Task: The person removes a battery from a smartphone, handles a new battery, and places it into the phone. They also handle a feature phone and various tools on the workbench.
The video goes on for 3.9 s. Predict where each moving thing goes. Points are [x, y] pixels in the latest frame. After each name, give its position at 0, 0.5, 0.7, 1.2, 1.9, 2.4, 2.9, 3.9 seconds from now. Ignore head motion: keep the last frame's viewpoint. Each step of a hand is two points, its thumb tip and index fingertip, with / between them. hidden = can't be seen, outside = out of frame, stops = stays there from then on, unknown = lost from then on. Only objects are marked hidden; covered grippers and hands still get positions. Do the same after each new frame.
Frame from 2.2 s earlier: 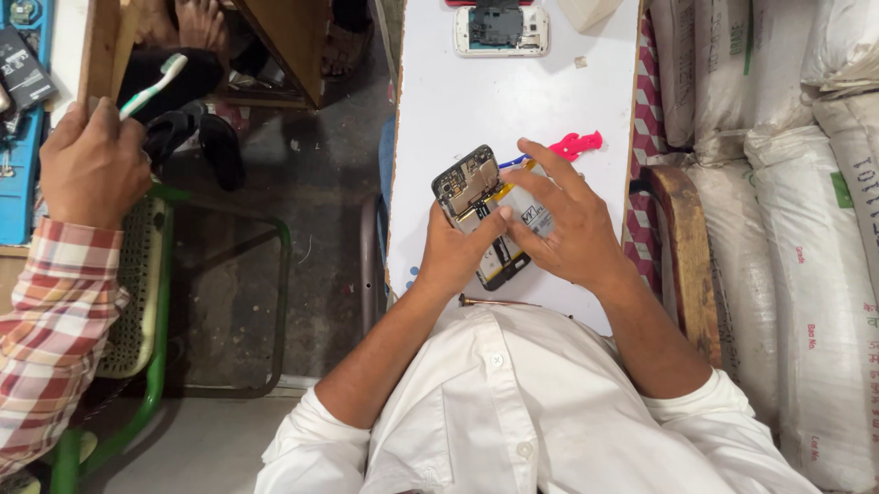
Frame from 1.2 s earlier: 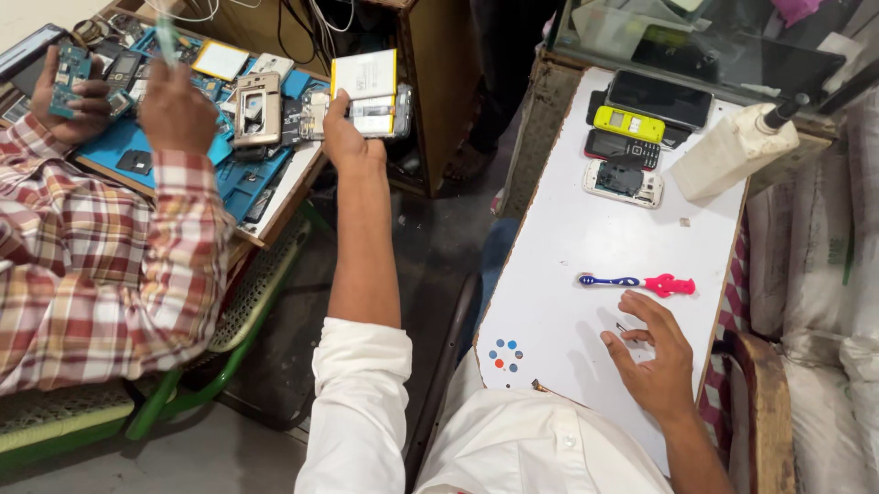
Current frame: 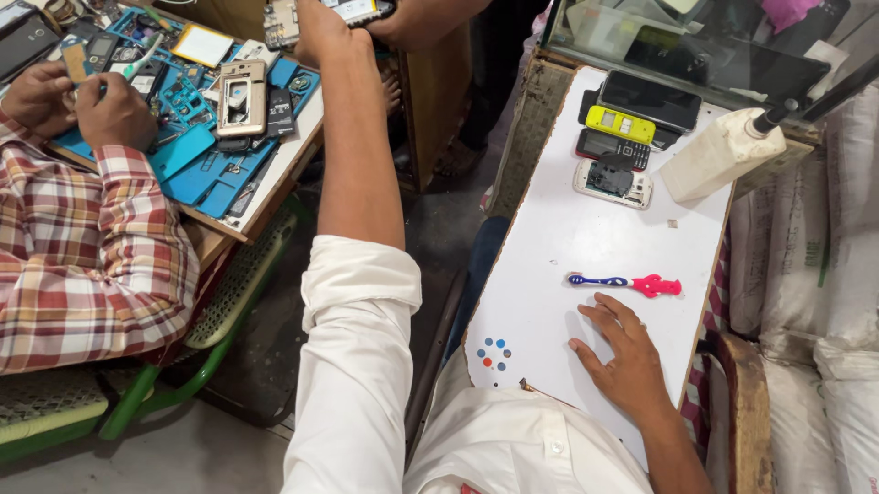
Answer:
left hand: outside/[314, 4] outside [468, 132]/[465, 116] [589, 263]/[591, 245] stops

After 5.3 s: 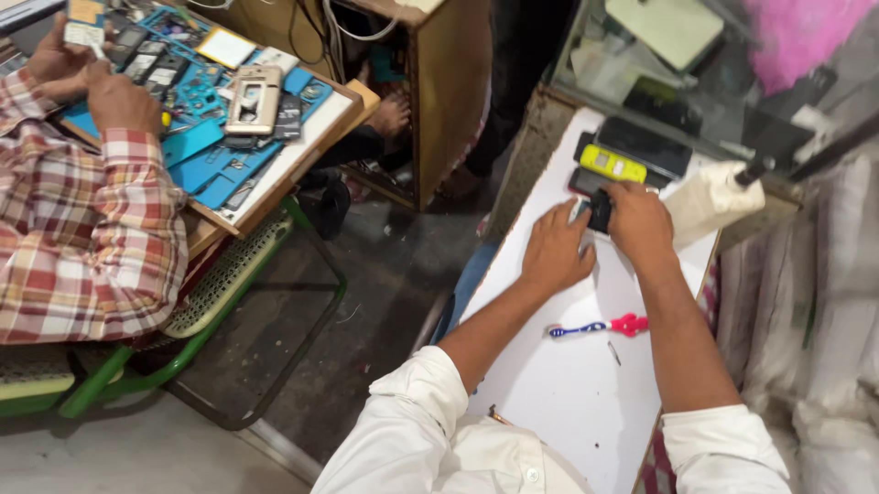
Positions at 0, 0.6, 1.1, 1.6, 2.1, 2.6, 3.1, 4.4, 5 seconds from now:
black and red keypad phone: [599, 185] [605, 194] [671, 219] [653, 297] [657, 293] [656, 296] [646, 295] [638, 299] [636, 297]
left hand: [590, 251]/[585, 213] [595, 257]/[586, 221] [601, 257]/[590, 218] [615, 267]/[602, 211] [613, 268]/[607, 215] [615, 268]/[606, 215] [613, 269]/[603, 217] [609, 261]/[592, 203] [600, 244]/[598, 227]
right hand: [614, 205]/[605, 188] [608, 210]/[627, 185] [661, 228]/[678, 215] [653, 312]/[670, 284] [664, 315]/[672, 283] [661, 318]/[672, 284] [650, 319]/[660, 283] [640, 325]/[649, 290] [639, 322]/[647, 287]

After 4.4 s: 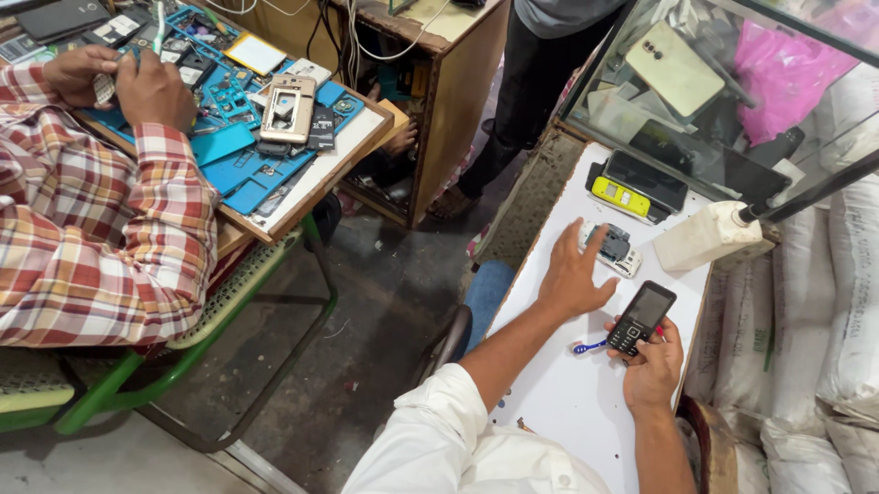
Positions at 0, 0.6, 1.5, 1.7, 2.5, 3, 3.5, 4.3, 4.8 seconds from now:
black and red keypad phone: [640, 318] [639, 317] [636, 318] [635, 319] [635, 319] [633, 321] [629, 318] [624, 321] [623, 323]
left hand: [612, 282]/[598, 227] [605, 265]/[602, 250] [594, 276]/[603, 261] [592, 275]/[602, 257] [600, 275]/[604, 261] [601, 277]/[604, 262] [601, 273]/[605, 260] [598, 277]/[605, 265] [588, 278]/[603, 264]

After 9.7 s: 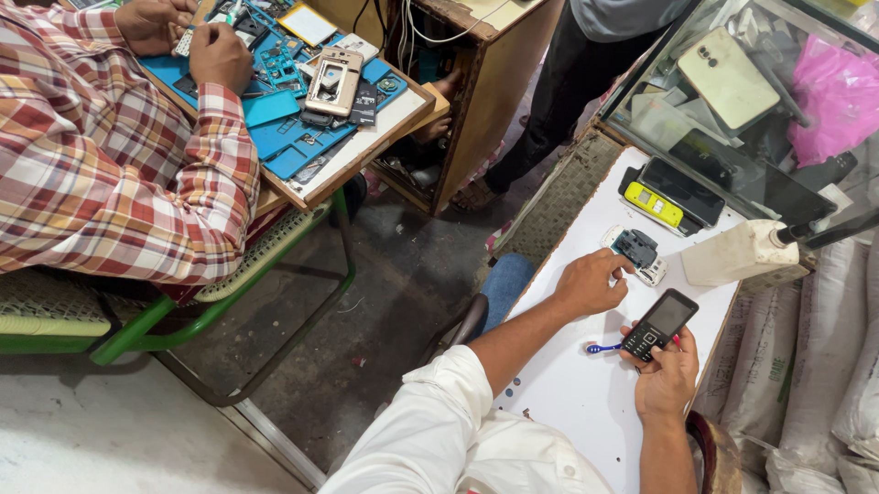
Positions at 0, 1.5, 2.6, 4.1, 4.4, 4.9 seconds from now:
black and red keypad phone: [658, 325] [652, 328] [657, 326] [656, 328] [654, 314] [615, 261]
left hand: [622, 284]/[629, 273] [619, 292]/[630, 278] [633, 317]/[638, 311] [642, 344]/[636, 322] [638, 314]/[630, 304] [618, 286]/[603, 264]
right hand: [656, 350]/[664, 316] [643, 352]/[658, 319] [647, 354]/[659, 317] [639, 353]/[653, 318] [632, 349]/[655, 317] [637, 347]/[642, 326]

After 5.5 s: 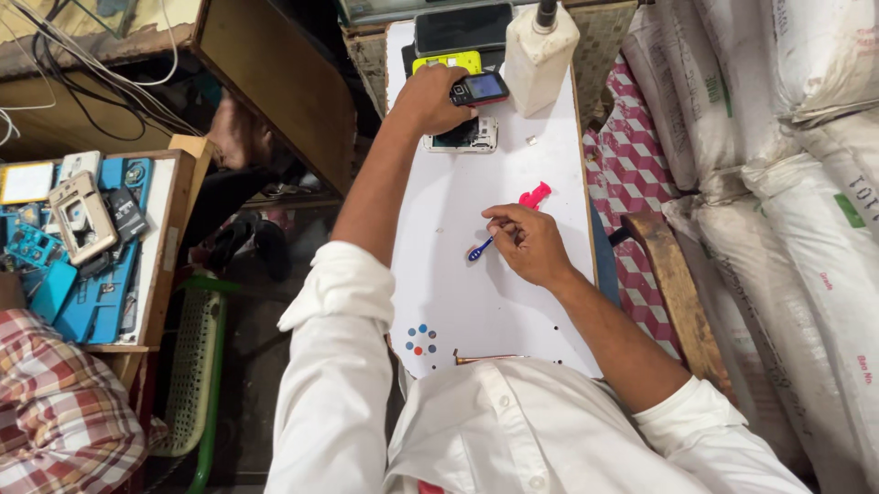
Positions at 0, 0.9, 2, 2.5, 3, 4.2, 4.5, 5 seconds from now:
left hand: [475, 112]/[466, 78] [463, 148]/[455, 132] [459, 180]/[450, 157] [472, 200]/[462, 183] [503, 249]/[498, 227] [504, 246]/[503, 232] [505, 256]/[510, 242] [507, 251]/[506, 243]
right hand: [494, 229]/[487, 215] [534, 210]/[533, 197] [535, 261]/[530, 251] [538, 257]/[526, 238] [534, 243]/[531, 233] [526, 252]/[529, 244] stops

